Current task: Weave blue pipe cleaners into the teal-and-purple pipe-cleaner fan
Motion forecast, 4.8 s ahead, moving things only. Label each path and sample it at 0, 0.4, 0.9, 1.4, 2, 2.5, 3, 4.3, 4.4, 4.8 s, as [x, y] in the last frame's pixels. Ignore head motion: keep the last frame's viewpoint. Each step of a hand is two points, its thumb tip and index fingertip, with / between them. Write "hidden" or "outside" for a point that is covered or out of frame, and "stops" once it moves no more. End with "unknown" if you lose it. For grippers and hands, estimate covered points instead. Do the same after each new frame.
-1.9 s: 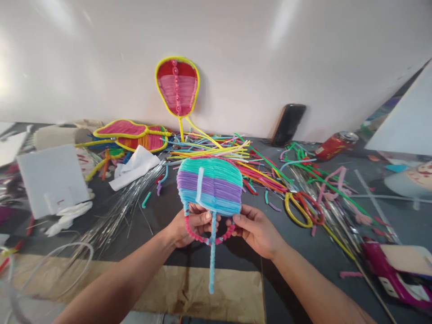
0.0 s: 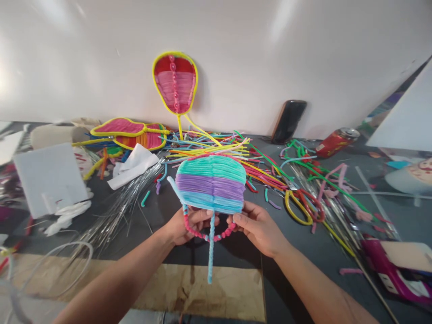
light blue pipe cleaner: [184, 201] [187, 200] [192, 209] [194, 202] [204, 211] [203, 210] [212, 215] [191, 202] stops
left hand: [213, 212]/[213, 210] [211, 215]/[215, 209] [214, 220]/[219, 215] [216, 217]/[218, 211] [218, 223]/[224, 219] [220, 222]/[224, 221] [219, 223]/[225, 220] [218, 216]/[220, 217] stops
right hand: [234, 216]/[231, 214] [241, 207]/[238, 218] [234, 211]/[232, 206] [235, 210]/[236, 198] [232, 215]/[232, 203] [232, 213]/[232, 202] [231, 215]/[232, 203] [238, 208]/[234, 203] [235, 211]/[235, 203] [239, 208]/[234, 203]

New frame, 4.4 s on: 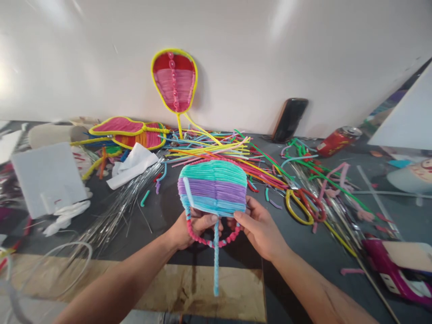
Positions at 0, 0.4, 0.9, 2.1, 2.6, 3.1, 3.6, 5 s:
teal-and-purple pipe-cleaner fan: [213, 194] [212, 196] [208, 195] [203, 193] [203, 194] [209, 198] [204, 194] [203, 194]
light blue pipe cleaner: [192, 204] [191, 205] [189, 211] [190, 228] [190, 225] [199, 235] [189, 224] [187, 225]
left hand: [219, 218]/[221, 218] [219, 218]/[221, 220] [218, 217]/[220, 222] [217, 220]/[219, 224] [217, 220]/[219, 223] [219, 227]/[224, 232] [217, 219]/[219, 225] [216, 220]/[222, 231]
right hand: [236, 211]/[235, 203] [239, 208]/[234, 202] [235, 213]/[233, 221] [238, 210]/[236, 215] [240, 206]/[232, 214] [232, 219]/[230, 220] [240, 217]/[233, 215] [239, 214]/[237, 216]

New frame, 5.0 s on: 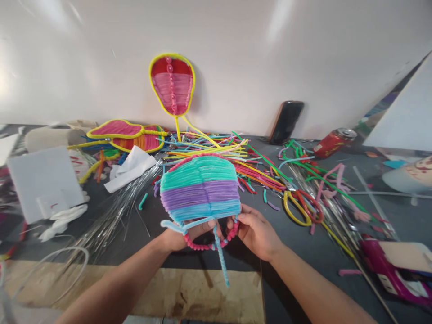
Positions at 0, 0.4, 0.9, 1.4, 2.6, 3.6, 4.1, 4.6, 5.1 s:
teal-and-purple pipe-cleaner fan: [201, 196] [202, 197] [202, 197] [206, 200] [212, 201] [205, 194] [205, 189] [216, 196] [209, 196]
light blue pipe cleaner: [185, 229] [186, 230] [183, 230] [194, 239] [206, 242] [195, 231] [213, 207] [217, 205] [192, 193]
left hand: [214, 223]/[221, 234] [215, 222]/[222, 234] [214, 224]/[221, 236] [219, 230]/[226, 239] [218, 226]/[226, 241] [214, 224]/[217, 232] [213, 214]/[214, 222] [220, 221]/[220, 231] [210, 216]/[209, 226]
right hand: [237, 216]/[235, 219] [236, 218]/[232, 218] [237, 215]/[235, 219] [230, 223]/[231, 227] [227, 227]/[227, 230] [235, 214]/[229, 219] [235, 208]/[232, 203] [232, 222]/[224, 218] [239, 204]/[234, 201]

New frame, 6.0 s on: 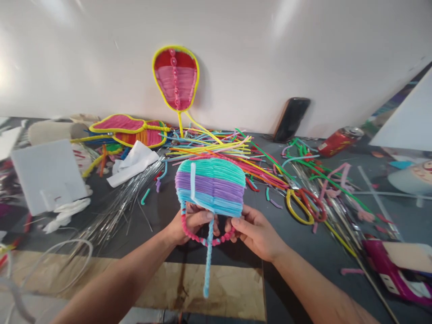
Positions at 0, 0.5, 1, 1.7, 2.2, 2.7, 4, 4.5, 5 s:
teal-and-purple pipe-cleaner fan: [211, 193] [210, 193] [225, 183] [230, 185] [231, 183] [230, 184] [228, 184] stops
light blue pipe cleaner: [193, 198] [183, 202] [209, 191] [196, 195] [200, 190] [197, 192] [203, 198] stops
left hand: [213, 217]/[215, 219] [212, 217]/[212, 225] [213, 205]/[214, 202] [202, 191]/[198, 189] [208, 200]/[201, 185] [203, 191]/[199, 190] [201, 194]/[200, 192] [205, 193]/[209, 191] [205, 196]/[206, 199]
right hand: [233, 221]/[231, 220] [229, 224]/[226, 222] [241, 207]/[236, 209] [236, 212]/[235, 217] [239, 208]/[236, 210] [239, 208]/[235, 208] stops

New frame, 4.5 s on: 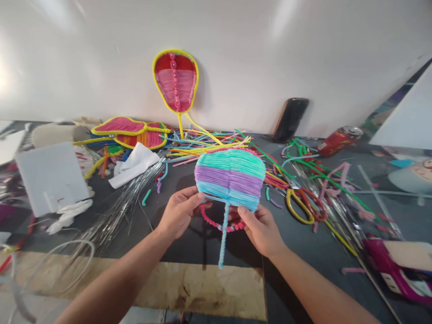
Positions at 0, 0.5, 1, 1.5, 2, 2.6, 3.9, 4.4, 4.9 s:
teal-and-purple pipe-cleaner fan: [229, 183] [227, 185] [226, 187] [225, 185] [223, 186] [223, 191] [225, 193] [226, 192] [234, 198]
light blue pipe cleaner: [206, 197] [206, 198] [206, 198] [209, 203] [209, 202] [224, 211] [222, 210] [222, 211] [222, 217]
left hand: [205, 193]/[209, 191] [205, 196]/[206, 199] [206, 195]/[206, 197] [209, 199]/[208, 198] [208, 198]/[207, 198] [223, 210]/[220, 208] [223, 213]/[220, 205] [220, 208]/[218, 206] [228, 221]/[228, 218]
right hand: [240, 208]/[235, 206] [238, 209]/[232, 207] [236, 211]/[230, 208] [235, 211]/[230, 212] [237, 206]/[232, 203] [235, 213]/[232, 201] [238, 212]/[236, 217] [234, 213]/[231, 214] [226, 215]/[226, 217]

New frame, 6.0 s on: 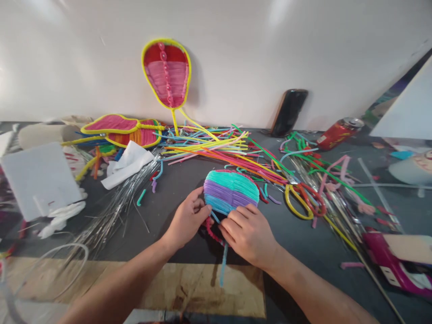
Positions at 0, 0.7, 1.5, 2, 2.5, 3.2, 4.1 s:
teal-and-purple pipe-cleaner fan: [229, 197] [216, 190] [232, 184] [231, 185] [222, 189] [214, 181] [222, 189]
light blue pipe cleaner: [215, 217] [205, 201] [221, 211] [221, 212] [219, 217] [212, 209] [215, 216]
left hand: [213, 205]/[211, 190] [199, 192]/[197, 176] [208, 204]/[207, 195] [212, 205]/[209, 194] [214, 207]/[211, 200] [207, 199]/[205, 192] [211, 203]/[211, 196]
right hand: [223, 222]/[228, 229] [266, 184]/[264, 192] [238, 207]/[234, 195] [236, 207]/[235, 191] [233, 211]/[228, 197] [241, 198]/[234, 200] [235, 203]/[230, 200]

